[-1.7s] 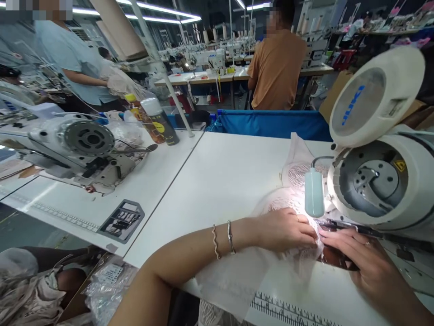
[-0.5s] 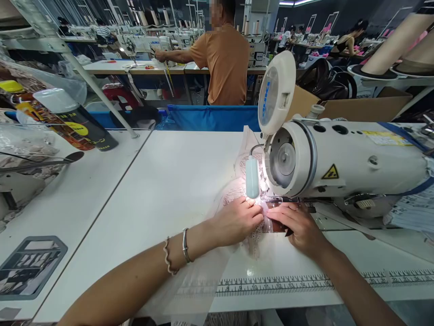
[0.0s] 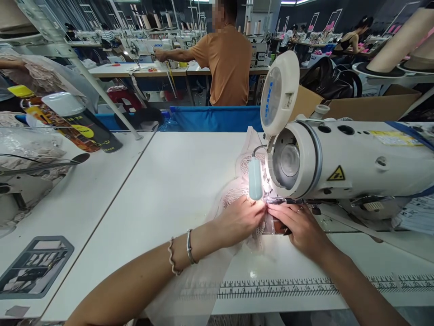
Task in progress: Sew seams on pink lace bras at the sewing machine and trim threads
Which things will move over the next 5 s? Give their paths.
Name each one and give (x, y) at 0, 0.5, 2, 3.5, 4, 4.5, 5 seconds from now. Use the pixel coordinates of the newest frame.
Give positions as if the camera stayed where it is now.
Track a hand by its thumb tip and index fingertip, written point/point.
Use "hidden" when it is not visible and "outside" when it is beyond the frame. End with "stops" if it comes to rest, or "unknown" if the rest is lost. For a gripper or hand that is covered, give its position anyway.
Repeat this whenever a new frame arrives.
pink lace bra: (247, 208) (246, 204) (233, 184) (231, 175) (232, 173) (230, 179) outside
black thread snips: (285, 231) (285, 231) (289, 228) hidden hidden (294, 215) outside
left hand: (257, 212)/(254, 219) (263, 215)/(259, 206) (249, 203)/(262, 204) (255, 205)/(251, 198) (252, 197)/(252, 188) (216, 184)/(219, 182) (231, 312)/(235, 297)

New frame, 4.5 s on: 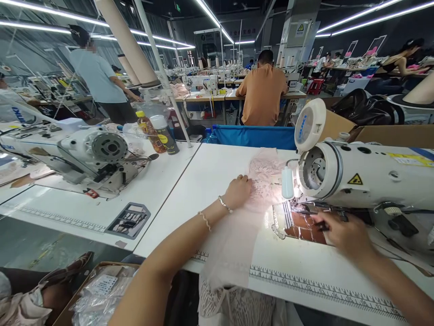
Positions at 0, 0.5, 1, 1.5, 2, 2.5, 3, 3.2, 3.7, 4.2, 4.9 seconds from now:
pink lace bra: (261, 186) (245, 295) outside outside outside outside outside outside outside outside outside
black thread snips: (321, 225) (306, 312) outside outside outside outside outside outside outside outside outside
left hand: (249, 188)/(251, 187) (260, 286)/(263, 277) outside outside outside outside outside outside outside outside outside
right hand: (317, 213)/(313, 218) (287, 295)/(297, 309) outside outside outside outside outside outside outside outside outside

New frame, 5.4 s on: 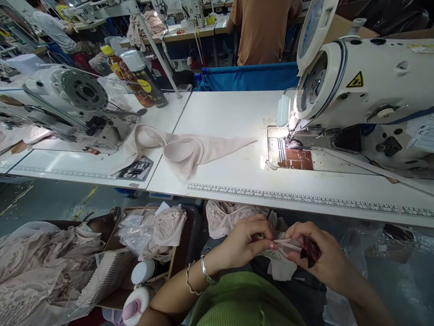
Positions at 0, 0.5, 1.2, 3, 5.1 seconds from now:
pink lace bra: (281, 255) (283, 254) (283, 253) (234, 226) (245, 228)
pink lace bra: (168, 145) (168, 145) (168, 145) (168, 145) (258, 193)
black thread snips: (309, 253) (320, 245) (331, 237) hidden (290, 197)
left hand: (283, 245)/(269, 249) (283, 242)/(267, 248) (289, 236)/(283, 242) (228, 224)/(220, 228) (231, 139)/(254, 132)
right hand: (286, 247)/(291, 244) (298, 235)/(303, 247) (305, 225)/(299, 237) (282, 232)/(283, 236) (266, 200)/(261, 214)

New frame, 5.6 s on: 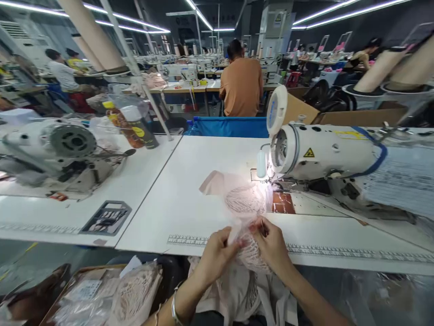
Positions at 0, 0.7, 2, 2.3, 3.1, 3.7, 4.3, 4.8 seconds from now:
pink lace bra: (245, 226) (245, 230) (232, 230) (242, 231) (287, 229) (284, 233) (282, 237) (282, 237)
black thread snips: (263, 228) (254, 223) (238, 239) (255, 235) (295, 218) (281, 201) (274, 207) (274, 206)
left hand: (247, 238)/(242, 250) (249, 230)/(232, 247) (224, 205)/(217, 229) (232, 196)/(229, 203) (280, 237)/(285, 222) (276, 216)/(268, 201) (275, 215)/(270, 197) (275, 213)/(270, 193)
right hand: (249, 222)/(256, 233) (243, 223)/(256, 232) (231, 242)/(244, 248) (247, 235)/(260, 248) (301, 214)/(301, 221) (278, 199)/(281, 204) (282, 206)/(269, 194) (284, 205)/(270, 193)

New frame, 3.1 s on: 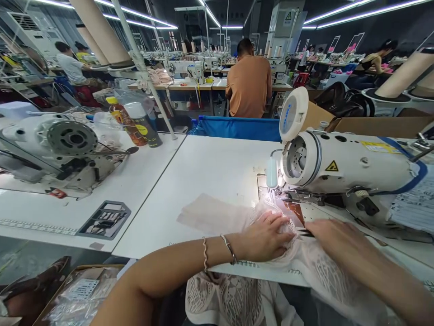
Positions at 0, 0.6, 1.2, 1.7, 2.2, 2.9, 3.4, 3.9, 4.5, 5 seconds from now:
pink lace bra: (295, 243) (290, 243) (288, 246) (288, 246) (289, 244) (282, 230) (279, 232) (281, 229) (282, 224) (282, 220)
black thread snips: (305, 233) (289, 212) (281, 218) (281, 217) (288, 218) (285, 211) (301, 239) (291, 223) (295, 223) (293, 218)
left hand: (288, 252)/(294, 235) (284, 229)/(275, 210) (283, 227)/(278, 207) (283, 225)/(277, 202) (278, 224)/(279, 216) (275, 215)/(270, 211) (278, 222)/(274, 222) (281, 222)/(268, 222) (282, 223)/(270, 213) (281, 225)/(273, 210)
right hand: (312, 229)/(312, 237) (286, 210)/(289, 215) (291, 217)/(277, 203) (293, 217)/(278, 202) (293, 216)/(281, 208) (293, 211)/(281, 204) (298, 228)/(301, 236) (303, 224)/(280, 203) (301, 220)/(279, 208) (301, 214)/(279, 207)

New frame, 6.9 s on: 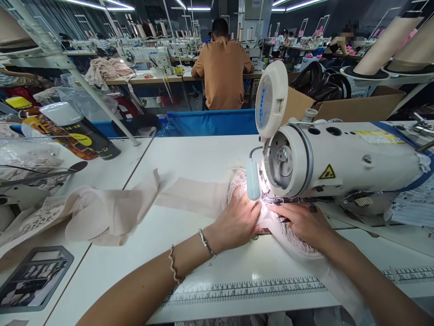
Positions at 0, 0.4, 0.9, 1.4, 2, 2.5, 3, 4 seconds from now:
pink lace bra: (270, 219) (269, 217) (266, 215) (266, 216) (270, 224) (266, 227) (259, 226) (252, 226)
black thread snips: (285, 220) (289, 223) (288, 222) (284, 212) (287, 222) (284, 222) (282, 223) (287, 229)
left hand: (268, 227)/(260, 210) (253, 214)/(257, 218) (247, 203)/(250, 214) (245, 204)/(250, 212) (262, 227)/(266, 211) (258, 220)/(262, 208) (250, 206)/(259, 206) (269, 227)/(262, 228)
right hand: (293, 218)/(266, 208) (296, 222)/(269, 209) (297, 222)/(277, 213) (279, 212)/(282, 213) (295, 219)/(270, 208) (292, 219)/(266, 208) (289, 217)/(267, 207) (295, 218)/(270, 217)

